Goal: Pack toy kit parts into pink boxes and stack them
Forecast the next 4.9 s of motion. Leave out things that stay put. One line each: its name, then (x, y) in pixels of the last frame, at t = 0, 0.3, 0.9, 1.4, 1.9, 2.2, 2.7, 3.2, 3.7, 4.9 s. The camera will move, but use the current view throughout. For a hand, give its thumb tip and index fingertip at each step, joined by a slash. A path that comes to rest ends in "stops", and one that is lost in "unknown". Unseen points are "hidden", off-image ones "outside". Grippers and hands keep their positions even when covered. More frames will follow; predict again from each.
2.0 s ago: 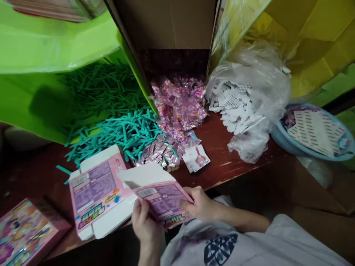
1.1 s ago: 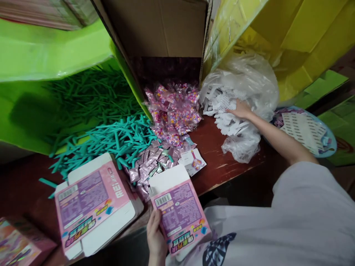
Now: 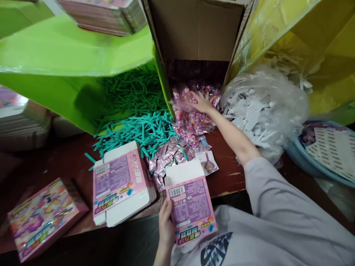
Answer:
pink toy kit box: (190, 205) (194, 206) (207, 200) (204, 215) (203, 215) (201, 211) (198, 208) (197, 213) stops
white plastic pegboard: hidden hidden hidden hidden hidden hidden hidden hidden (240, 127) (196, 112)
left hand: (171, 198)/(173, 193) (178, 197)/(179, 192) (194, 193)/(186, 177) (184, 185)/(188, 182) (185, 186)/(186, 196) (168, 207)/(183, 187) (242, 230)/(240, 221) (165, 163)/(168, 159) (167, 162)/(169, 160) (148, 157)/(154, 151)
right hand: (187, 100)/(193, 88) (198, 130)/(200, 116) (211, 195)/(215, 165) (207, 178)/(205, 179) (205, 183)/(204, 190) (217, 164)/(218, 158) (213, 159)/(214, 157) (219, 157)/(216, 149) (239, 130)/(244, 128) (213, 121)/(212, 128)

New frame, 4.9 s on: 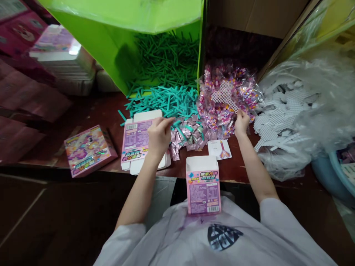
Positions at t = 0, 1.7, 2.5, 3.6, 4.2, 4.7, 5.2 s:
pink toy kit box: (203, 188) (203, 189) (202, 198) hidden (80, 150) stops
pink toy kit box: (142, 140) (142, 140) (142, 140) (142, 140) (125, 147) (189, 170) (206, 189)
white plastic pegboard: (225, 95) (206, 163) hidden hidden hidden hidden hidden
right hand: (240, 108)/(236, 116) (210, 165)/(209, 161) (211, 174)/(209, 170) (214, 174)/(206, 169) (192, 165)/(194, 152) (200, 168)/(199, 162) (215, 160)/(212, 156)

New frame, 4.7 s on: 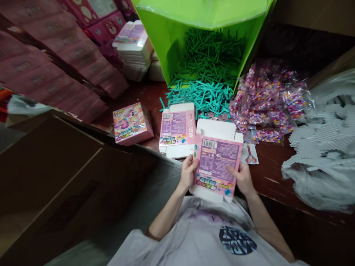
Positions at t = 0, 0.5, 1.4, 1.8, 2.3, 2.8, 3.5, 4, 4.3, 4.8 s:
pink toy kit box: (216, 163) (227, 186) (268, 207) (217, 182) (229, 189) stops
white instruction leaflet: (250, 154) (250, 154) (247, 152) (251, 153) (236, 166) hidden hidden hidden hidden hidden
white plastic pegboard: hidden hidden hidden hidden hidden (299, 151) (280, 131) (253, 148) (239, 160) (241, 168)
bag of colorful beads: hidden hidden hidden hidden hidden hidden (266, 132) (239, 154) (223, 141) (226, 148)
left hand: (200, 160)/(202, 159) (221, 159)/(222, 153) (240, 197)/(251, 180) (245, 213)/(245, 212) (217, 144)/(216, 142) (234, 156)/(233, 151) (224, 149)/(229, 147) (239, 157)/(240, 145) (218, 144)/(213, 134) (222, 149)/(218, 143)
right hand: (226, 163)/(225, 158) (241, 160)/(238, 156) (252, 153)/(258, 149) (256, 154)/(258, 155) (244, 161)/(245, 152) (291, 154)/(300, 157) (267, 135)/(278, 140) (253, 153)/(252, 152) (255, 159)/(252, 161) (252, 164)/(248, 151)

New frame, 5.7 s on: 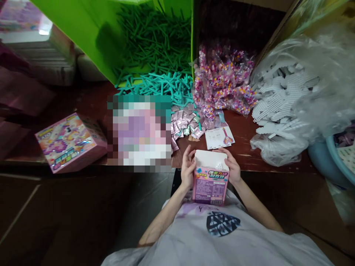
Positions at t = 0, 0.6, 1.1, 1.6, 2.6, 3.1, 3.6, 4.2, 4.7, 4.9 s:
pink toy kit box: (211, 179) (210, 178) (208, 180) (207, 181) (51, 141) stops
pink toy kit box: (141, 133) (141, 133) (141, 133) (141, 133) (138, 135) (156, 147) (144, 137) (137, 140) (201, 165) (202, 173)
left hand: (196, 160)/(190, 146) (199, 161)/(203, 150) (204, 165)/(204, 162) (202, 179)/(206, 173) (149, 166)/(151, 158) (172, 180)/(173, 176) (164, 163)/(146, 148) (102, 154)/(122, 146) (182, 159)/(184, 157) (189, 158)/(186, 147)
right hand: (223, 158)/(218, 148) (222, 154)/(215, 152) (218, 163)/(215, 158) (217, 173)/(215, 169) (205, 167)/(200, 164) (178, 154)/(181, 148) (167, 143)/(165, 131) (162, 155)/(164, 149) (210, 162)/(212, 145) (210, 167)/(215, 148)

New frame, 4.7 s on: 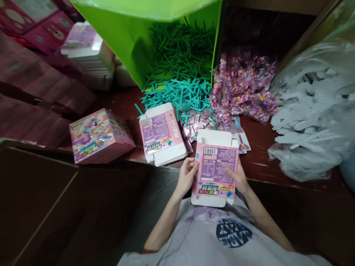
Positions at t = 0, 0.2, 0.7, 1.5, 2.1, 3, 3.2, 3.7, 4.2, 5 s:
pink toy kit box: (216, 169) (217, 177) (219, 184) (221, 180) (226, 181) (229, 183) stops
white instruction leaflet: (242, 142) (242, 142) (242, 142) (242, 142) (235, 142) (245, 141) (235, 153) (236, 157) (235, 157) hidden
small pink foil packet: hidden hidden hidden hidden hidden hidden hidden (194, 150) (202, 154) hidden
left hand: (198, 161)/(200, 160) (205, 160)/(202, 150) (208, 156)/(208, 158) (200, 155)/(207, 166) (295, 243)/(280, 216) (204, 138)/(205, 132) (208, 140)/(208, 137) (192, 144)/(191, 149) (202, 147)/(203, 149) (204, 139)/(204, 135)
right hand: (226, 168)/(228, 150) (225, 173)/(231, 153) (230, 154)/(226, 156) (225, 159)/(226, 166) (244, 143)/(247, 139) (252, 142)/(252, 140) (245, 153)/(242, 153) (245, 154)/(244, 153) (244, 154)/(243, 153) (255, 152)/(251, 147)

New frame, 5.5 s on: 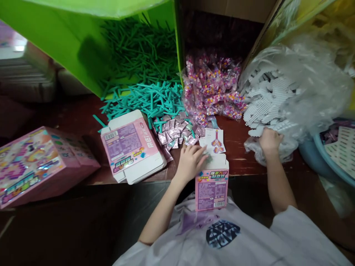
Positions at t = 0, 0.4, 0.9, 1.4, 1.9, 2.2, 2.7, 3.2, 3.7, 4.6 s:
white plastic pegboard: (258, 130) (236, 102) (233, 101) (244, 117) (237, 129) (226, 135) (218, 151) (211, 162) hidden hidden
bag of colorful beads: hidden hidden (229, 113) (234, 139) (227, 147) (221, 155) (182, 148) (189, 147) (208, 163) (207, 180)
teal plastic tweezers: hidden hidden (183, 121) (197, 153) (209, 166) (209, 166) (209, 166) hidden hidden hidden
left hand: (203, 155)/(204, 150) (172, 118)/(174, 112) (173, 120)/(175, 119) (189, 145)/(190, 141) (182, 159)/(185, 163) (201, 165)/(198, 150) (186, 151)/(173, 150) (193, 150)/(171, 140) (203, 161)/(203, 158) (198, 174)/(199, 166)
right hand: (265, 137)/(262, 133) (244, 113)/(240, 109) (236, 115)/(234, 107) (241, 136)/(246, 129) (238, 145)/(242, 138) (230, 152)/(232, 144) (229, 153)/(222, 152) (225, 163)/(220, 169) (222, 163)/(218, 160) (233, 165)/(224, 158)

